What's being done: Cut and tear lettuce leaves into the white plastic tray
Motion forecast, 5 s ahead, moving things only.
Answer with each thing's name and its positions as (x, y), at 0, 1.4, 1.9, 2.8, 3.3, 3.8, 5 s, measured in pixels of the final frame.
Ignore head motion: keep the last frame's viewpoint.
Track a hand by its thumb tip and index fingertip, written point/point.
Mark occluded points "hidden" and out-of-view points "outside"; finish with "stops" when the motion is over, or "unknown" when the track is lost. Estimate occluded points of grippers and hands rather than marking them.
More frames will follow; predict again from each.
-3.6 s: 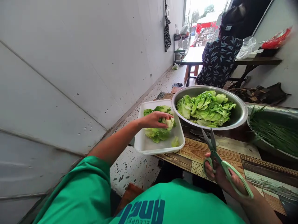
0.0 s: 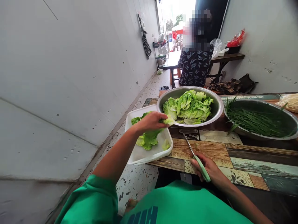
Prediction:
green-handled scissors: (196, 158) (201, 155) (208, 160) (201, 160) (192, 156) (191, 152) (198, 156)
lettuce leaf: (162, 123) (175, 135) hidden hidden hidden hidden hidden
lettuce leaf: (147, 141) (147, 141) (147, 141) (150, 141) (158, 119) (170, 128) hidden
left hand: (170, 126)/(167, 126) (175, 140)/(175, 140) (174, 109)/(184, 105) (149, 143)/(152, 135) (162, 120)/(161, 117) (176, 131)/(170, 125) unknown
right hand: (189, 160)/(188, 157) (194, 158)/(191, 153) (202, 161)/(196, 155) (196, 162)/(192, 157) (184, 159)/(183, 150) (182, 154)/(181, 151) (195, 153)/(191, 157)

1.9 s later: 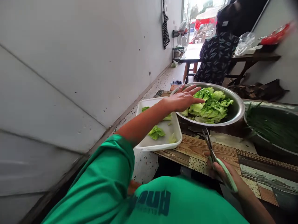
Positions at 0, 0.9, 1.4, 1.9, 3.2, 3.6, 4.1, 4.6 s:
green-handled scissors: (217, 162) (209, 160) (202, 154) (201, 150) (207, 155) (207, 155) (205, 156) (197, 152)
lettuce leaf: (156, 133) (159, 131) (176, 110) (187, 122) hidden hidden hidden hidden
small pale lettuce piece: (172, 139) (172, 139) (172, 139) (172, 139) (172, 139) (172, 139) (169, 130) (184, 126)
left hand: (191, 103)/(202, 101) (158, 133)/(162, 126) (178, 113)/(176, 109) (191, 126)/(184, 119) unknown
right hand: (211, 161)/(203, 154) (204, 161)/(199, 155) (194, 155)/(192, 146) (194, 149)/(190, 147) (205, 152)/(198, 155) (206, 151)/(198, 154) (202, 156)/(194, 154) (191, 154)/(188, 152)

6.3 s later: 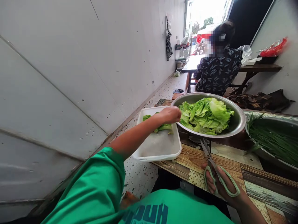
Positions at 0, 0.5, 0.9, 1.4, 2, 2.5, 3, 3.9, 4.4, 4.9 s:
green-handled scissors: (214, 167) (214, 167) (213, 172) (198, 158) (196, 159) (201, 167) (209, 167) (209, 165) (209, 166) (201, 167)
lettuce leaf: (164, 127) (162, 121) (165, 122) (171, 132) (178, 143) (180, 133) (188, 113) hidden hidden hidden
lettuce leaf: hidden hidden hidden hidden hidden hidden hidden (164, 126) (165, 119) (175, 122)
left hand: (180, 119)/(181, 117) (166, 128)/(167, 128) (166, 126)/(169, 124) (176, 125)/(177, 123) (185, 135)/(182, 138) (187, 125)/(185, 127) (180, 103)/(180, 105) (161, 125)/(161, 128) (163, 114)/(163, 111) (170, 123)/(174, 111)
right hand: (215, 164)/(206, 168) (214, 166)/(205, 167) (212, 168)/(204, 169) (192, 161)/(192, 150) (189, 160)/(190, 157) (196, 166)/(195, 171) (210, 162)/(201, 166) (209, 163)/(201, 167) (209, 163)/(201, 167) (204, 170)/(188, 165)

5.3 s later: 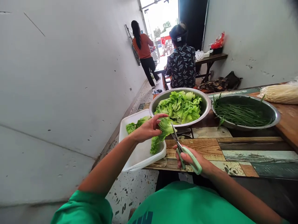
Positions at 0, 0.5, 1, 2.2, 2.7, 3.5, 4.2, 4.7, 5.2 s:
green-handled scissors: (183, 151) (189, 155) (185, 156) (192, 157) (190, 156) (181, 151) (193, 154) (193, 154) (188, 156)
lettuce leaf: (166, 128) (160, 128) (163, 124) hidden hidden hidden hidden hidden hidden
lettuce leaf: (131, 128) (131, 128) hidden hidden (143, 129) (158, 137) hidden hidden hidden
lettuce leaf: hidden hidden hidden hidden hidden hidden (146, 123) (141, 155) (141, 155)
curly lettuce leaf: (156, 145) (156, 145) (156, 145) (156, 145) (156, 145) (156, 145) (156, 145) (154, 143) (148, 130)
left hand: (164, 134)/(169, 117) (158, 128)/(162, 121) (162, 122)/(161, 121) unknown
right hand: (179, 153)/(174, 150) (189, 152)/(180, 157) (187, 151)/(174, 159) (191, 154)/(184, 157) (187, 156)/(181, 157) (174, 151)/(178, 156) (190, 153)/(186, 155) (190, 152)/(186, 155) (183, 156)/(180, 156)

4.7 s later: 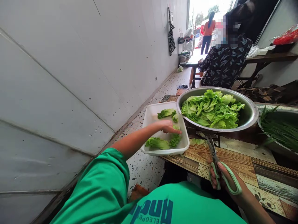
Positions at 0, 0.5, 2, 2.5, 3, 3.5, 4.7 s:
green-handled scissors: (218, 164) (214, 165) (212, 164) (212, 165) (211, 164) (210, 156) (218, 164)
curly lettuce leaf: (175, 138) (173, 123) (162, 132) stops
lettuce leaf: (167, 114) (167, 114) (167, 114) (171, 115) (177, 115) (198, 134) hidden
left hand: (179, 136)/(168, 135) (176, 128)/(176, 121) (173, 127)/(174, 126) (174, 117)/(178, 115) (178, 113)/(178, 111) (198, 131)/(195, 133) (174, 129)/(175, 128)
right hand: (216, 162)/(207, 162) (210, 163)/(202, 161) (211, 164)/(203, 165) (211, 166)/(203, 166) (209, 164)/(200, 162) (204, 154)/(200, 152) (219, 161)/(207, 162)

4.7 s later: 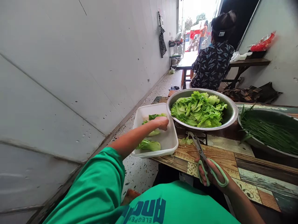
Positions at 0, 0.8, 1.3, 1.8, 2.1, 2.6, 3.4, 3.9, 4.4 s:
green-handled scissors: (205, 161) (208, 160) (195, 153) (192, 153) (193, 153) (194, 159) (204, 161) (192, 156) hidden
lettuce leaf: (157, 117) (161, 116) (162, 123) (173, 130) (173, 131) (166, 130) (169, 131) (170, 131) (151, 120)
left hand: (164, 129)/(165, 128) (161, 120)/(161, 119) (164, 123)/(167, 121) (175, 131)/(178, 130) (176, 132)/(178, 131) (169, 130)/(170, 129) (172, 130)/(181, 131) (175, 129)/(180, 125) (152, 123)/(158, 117)
right hand: (205, 158)/(196, 160) (209, 156)/(200, 162) (193, 156)/(187, 154) (185, 154)/(184, 146) (186, 150)/(186, 155) (192, 156)/(185, 159) (201, 156)/(189, 158) (193, 151)/(180, 156) unknown

